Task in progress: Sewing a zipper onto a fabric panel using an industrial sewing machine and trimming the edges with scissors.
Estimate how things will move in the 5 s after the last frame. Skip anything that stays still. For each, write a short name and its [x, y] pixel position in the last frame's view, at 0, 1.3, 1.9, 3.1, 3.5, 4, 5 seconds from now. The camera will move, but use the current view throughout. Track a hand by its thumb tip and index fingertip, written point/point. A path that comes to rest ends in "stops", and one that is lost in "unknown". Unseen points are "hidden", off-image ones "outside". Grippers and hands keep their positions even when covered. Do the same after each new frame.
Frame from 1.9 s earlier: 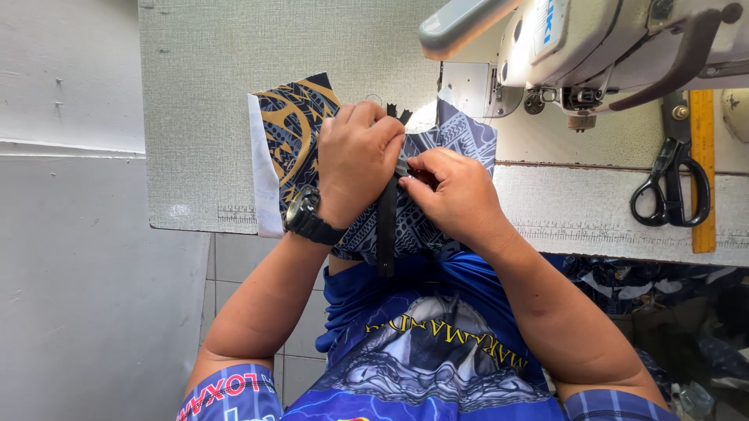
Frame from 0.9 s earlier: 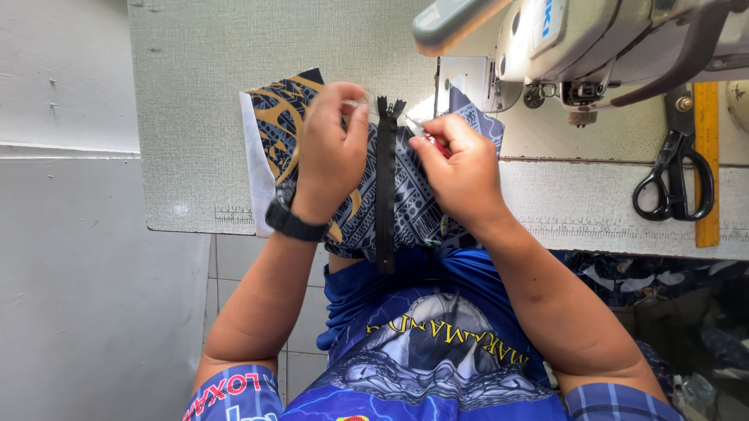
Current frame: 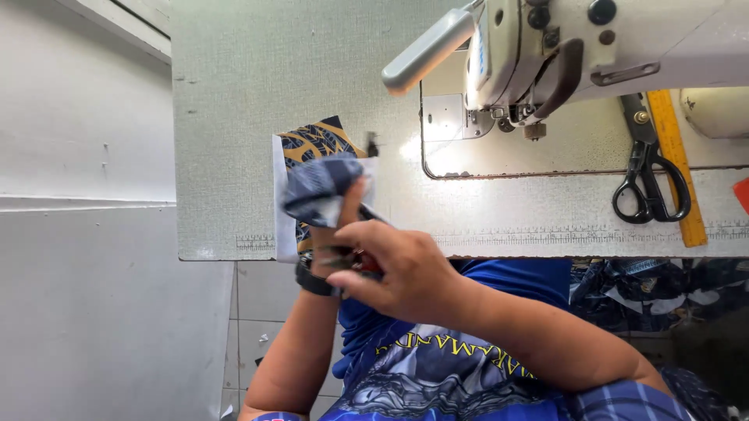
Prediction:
patterned fabric panel with white back and black zipper: [328, 193] [323, 193] [323, 197] [327, 200] [364, 200] [238, 317] [295, 109]
red thread snips: [360, 262] [378, 175] [385, 198] [432, 189] [595, 157] stops
left hand: [362, 187]/[329, 161] [347, 184]/[317, 157] [322, 180]/[303, 162] [347, 211]/[357, 196] [352, 167]/[344, 148] [118, 268]/[93, 277] [290, 261]/[287, 226]
right hand: [338, 266]/[338, 233] [360, 174]/[365, 170] [378, 201]/[378, 195] [408, 188]/[412, 175] [450, 204]/[467, 172] [385, 361]/[381, 347] [461, 216]/[449, 204]

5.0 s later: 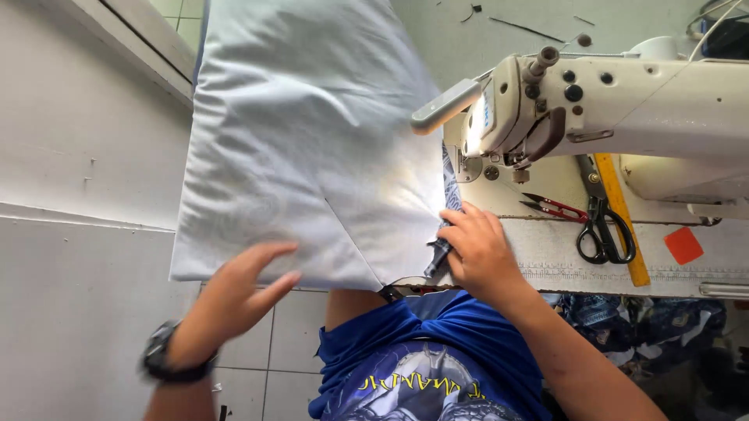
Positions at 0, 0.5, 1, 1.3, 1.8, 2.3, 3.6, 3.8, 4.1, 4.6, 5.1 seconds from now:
patterned fabric panel with white back and black zipper: [314, 146] [330, 173] [349, 188] [350, 189] [349, 186] [334, 190] [332, 202] stops
large black tailor scissors: [599, 208] [599, 208] [599, 208] [599, 208] [595, 206] hidden [493, 317] [488, 312] [476, 310] [472, 309] [466, 305]
left hand: [297, 280]/[295, 248] [372, 176]/[346, 138] [351, 157]/[327, 128] [354, 163]/[327, 133] [365, 209]/[338, 166] [355, 240]/[343, 220] [375, 247]/[367, 235] stops
right hand: [450, 249]/[441, 238] [422, 266]/[425, 234] [416, 261]/[431, 230] [416, 289]/[423, 253] [595, 237]/[601, 209] [644, 316]/[647, 271] [539, 378]/[516, 327] [524, 375]/[508, 322] [510, 368]/[496, 319] [507, 362]/[492, 321] [498, 359]/[484, 318]

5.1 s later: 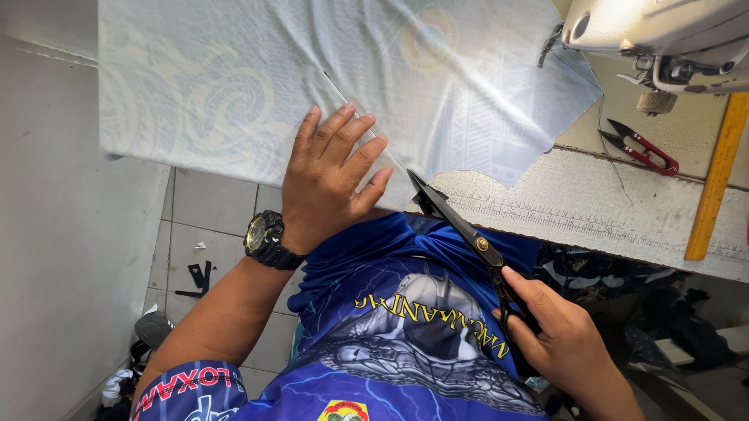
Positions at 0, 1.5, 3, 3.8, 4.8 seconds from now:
patterned fabric panel with white back and black zipper: [339, 77] [337, 75] [342, 55] [342, 55] [318, 68]
large black tailor scissors: [488, 251] [461, 233] [470, 238] [472, 240] [439, 215]
left hand: [389, 163]/[383, 143] [376, 151]/[359, 120] [645, 90]/[667, 114] [679, 90]/[647, 116] [352, 131]/[343, 108]
right hand: [507, 315]/[506, 270] [477, 296]/[480, 252] [472, 290]/[474, 246] [473, 289]/[473, 246] [458, 278]/[462, 235]

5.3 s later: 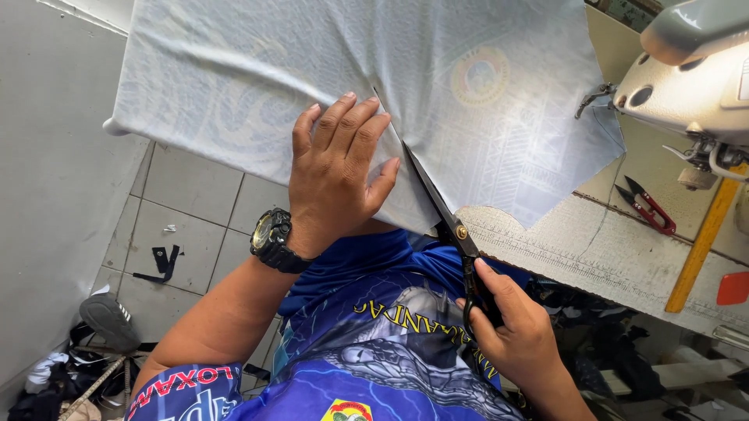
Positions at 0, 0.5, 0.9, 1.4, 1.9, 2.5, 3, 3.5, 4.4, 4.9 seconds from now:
patterned fabric panel with white back and black zipper: [374, 84] [369, 83] [369, 87] [367, 83] [361, 86] [370, 93] [395, 76] [383, 47] [354, 88] [348, 95]
red thread snips: [646, 206] [646, 206] [646, 206] [646, 206] [646, 206] [646, 206] [646, 206] [594, 203] [429, 177] [437, 191]
large black tailor scissors: [465, 241] [456, 228] [464, 229] [460, 218] [457, 208] [592, 262] [714, 196] [697, 227] stops
left hand: [395, 154]/[387, 121] [396, 156]/[385, 119] [386, 127]/[392, 85] [384, 130]/[391, 79] [384, 131]/[389, 83] [390, 140]/[397, 91] [410, 177]/[422, 131] [415, 182]/[430, 137] [410, 169]/[411, 118] [406, 171]/[409, 117]
right hand: [468, 303]/[479, 262] [455, 290]/[470, 248] [464, 291]/[477, 250] [459, 276]/[472, 238] [459, 267]/[470, 227] [570, 326]/[605, 290] [662, 238]/[686, 211] [604, 211]/[602, 191] [444, 178]/[428, 154] [437, 203]/[444, 182]

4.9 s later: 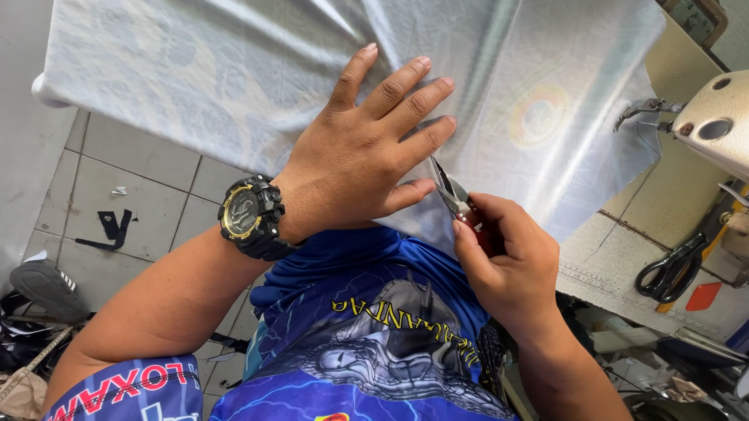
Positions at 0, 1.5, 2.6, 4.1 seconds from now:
patterned fabric panel with white back and black zipper: [380, 94] [385, 95] [384, 94] [396, 106]
red thread snips: [459, 203] [453, 185] stops
right hand: [461, 221]/[470, 198] [453, 196]/[453, 179] [453, 194]/[453, 177] [452, 192]/[458, 181]

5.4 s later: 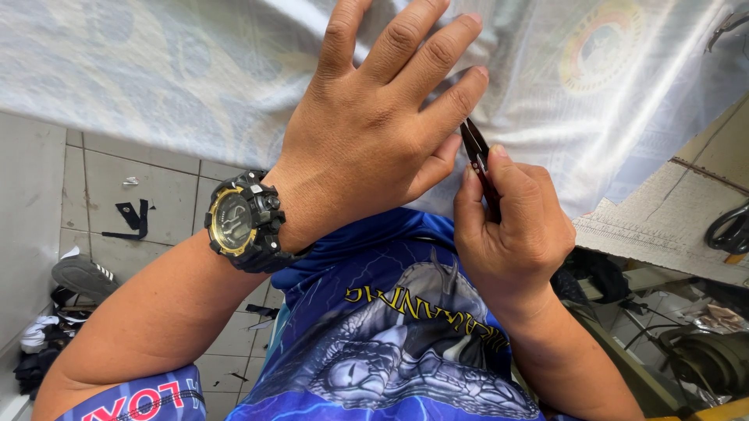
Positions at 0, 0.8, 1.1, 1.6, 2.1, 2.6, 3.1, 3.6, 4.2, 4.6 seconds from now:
patterned fabric panel with white back and black zipper: [404, 68] [402, 65] [402, 65] [402, 64] [406, 58] [443, 26] [459, 19] [577, 1] outside outside
red thread snips: [483, 167] [481, 165] [482, 165] [481, 164] [626, 209] [735, 184] stops
left hand: [455, 129]/[474, 75] [456, 127]/[473, 73] [456, 128]/[473, 72] [455, 129]/[474, 72] [450, 128]/[476, 70] [465, 137]/[483, 83] outside outside [502, 139]/[533, 50] [507, 117]/[526, 91]
right hand: [478, 169]/[493, 155] [477, 165]/[492, 150] [477, 166]/[492, 151] [478, 163]/[486, 150] [621, 200]/[647, 187] [539, 201]/[541, 183] [571, 153]/[620, 112] [530, 155]/[561, 120] [542, 156]/[569, 121] [597, 140]/[600, 117]

